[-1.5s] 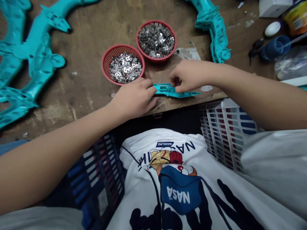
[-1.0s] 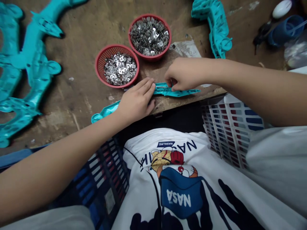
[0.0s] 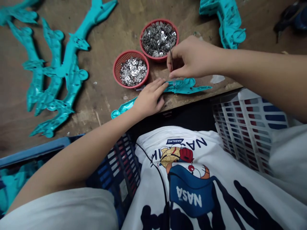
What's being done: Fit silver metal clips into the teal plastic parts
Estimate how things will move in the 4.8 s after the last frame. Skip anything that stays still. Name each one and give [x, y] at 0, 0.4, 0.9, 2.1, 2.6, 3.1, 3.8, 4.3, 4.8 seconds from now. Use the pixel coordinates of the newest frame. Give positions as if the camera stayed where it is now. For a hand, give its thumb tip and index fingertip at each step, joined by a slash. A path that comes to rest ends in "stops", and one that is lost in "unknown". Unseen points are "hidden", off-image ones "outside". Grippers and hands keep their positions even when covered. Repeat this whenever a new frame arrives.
teal plastic part: [166, 88] [166, 88] [169, 95] outside outside outside stops
teal plastic part: [63, 107] [63, 107] [63, 107] [63, 107] outside hidden [83, 52] [155, 85] [159, 88]
thin metal pick tool: [171, 62] [167, 69] [178, 62] hidden hidden hidden hidden hidden hidden
left hand: [160, 100]/[169, 84] [161, 100]/[170, 85] [162, 98]/[168, 96] unknown
right hand: [173, 76]/[170, 76] [171, 79]/[167, 81] [172, 102]/[157, 86] [223, 23]/outside [209, 9]/outside [172, 58]/outside unknown

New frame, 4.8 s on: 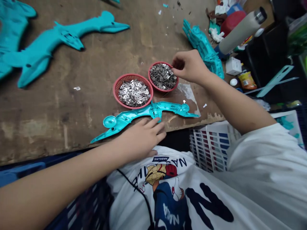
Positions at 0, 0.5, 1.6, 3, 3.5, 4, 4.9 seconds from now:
small silver metal clip: hidden hidden [174, 70] [193, 70] [187, 65] [192, 65] [184, 71]
left hand: [155, 151]/[163, 136] [147, 143]/[159, 126] [150, 144]/[160, 129] [193, 70]/[187, 67] [185, 67]/[186, 64] [190, 67]/[189, 67] [162, 77]/[169, 77]
right hand: [168, 71]/[167, 69] [166, 79]/[163, 78] [175, 76]/[170, 72] [184, 69]/[202, 68] [182, 60]/[195, 65] [189, 63]/[198, 55] [178, 74]/[186, 70]

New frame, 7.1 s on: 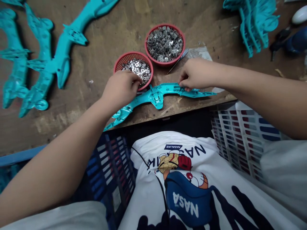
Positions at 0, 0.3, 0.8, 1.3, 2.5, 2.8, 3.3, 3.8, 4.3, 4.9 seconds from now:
right hand: [173, 90]/[181, 85] [172, 89]/[179, 85] [171, 93]/[179, 86] [169, 84]/[172, 82] [171, 85]/[169, 84] [171, 86]/[169, 84] [170, 87]/[169, 85] [171, 86]/[169, 86] [169, 88]/[169, 86] [158, 76]/[149, 70]

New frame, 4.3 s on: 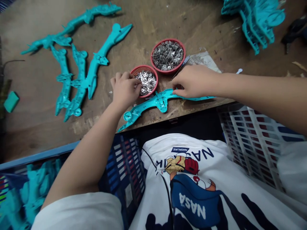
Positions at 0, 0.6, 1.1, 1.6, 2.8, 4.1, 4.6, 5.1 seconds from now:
teal plastic part: [162, 100] [162, 100] [168, 97] [167, 95] [167, 99] [170, 97] stops
thin metal pick tool: [182, 67] [182, 67] [182, 67] [182, 67] [181, 69] [178, 94] [178, 76] [175, 78]
left hand: [143, 84]/[141, 87] [146, 76]/[151, 75] [169, 100]/[175, 89] [170, 113]/[176, 103] [170, 114]/[178, 96] [165, 107]/[175, 93] stops
right hand: [173, 92]/[173, 91] [161, 83]/[154, 78] [172, 80]/[166, 84] [182, 88]/[178, 97] [192, 68]/[190, 64] [186, 94]/[184, 98] [184, 83]/[182, 85] [178, 89]/[173, 91]

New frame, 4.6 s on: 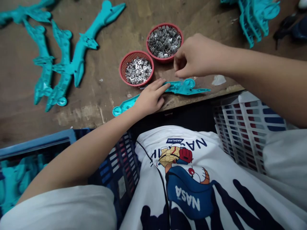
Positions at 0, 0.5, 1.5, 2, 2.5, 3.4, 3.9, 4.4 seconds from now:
teal plastic part: [166, 88] [167, 88] [156, 19] [196, 25] [200, 14] [192, 9] stops
teal plastic part: [87, 42] [87, 42] [87, 42] [124, 57] [163, 73] [118, 74] [84, 76] [136, 98]
left hand: [160, 99]/[170, 84] [160, 100]/[170, 86] [122, 67]/[122, 41] unknown
right hand: [181, 72]/[178, 75] [175, 79]/[169, 81] [190, 39]/[190, 23] [202, 38]/[215, 23] [211, 6]/[203, 7] [169, 44]/[168, 41] [171, 31]/[170, 32] [173, 38]/[167, 38]

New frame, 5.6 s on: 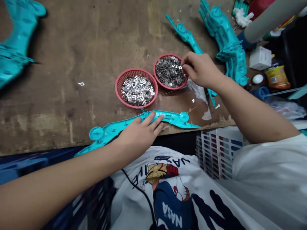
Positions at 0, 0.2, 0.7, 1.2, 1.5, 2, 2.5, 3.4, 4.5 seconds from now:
left hand: [148, 134]/[164, 125] [147, 136]/[163, 126] [146, 137]/[162, 127] [148, 136]/[162, 127] [148, 137]/[162, 127] [148, 137]/[163, 128] [149, 134]/[163, 126] [138, 91]/[140, 95] [149, 92]/[149, 90]
right hand: [175, 71]/[181, 70] [174, 74]/[180, 71] [174, 70]/[177, 67] [178, 70]/[177, 70] [177, 69]/[176, 69] [174, 73]/[173, 69] [174, 68]/[172, 61] [176, 81]/[170, 79] [172, 105]/[168, 105]

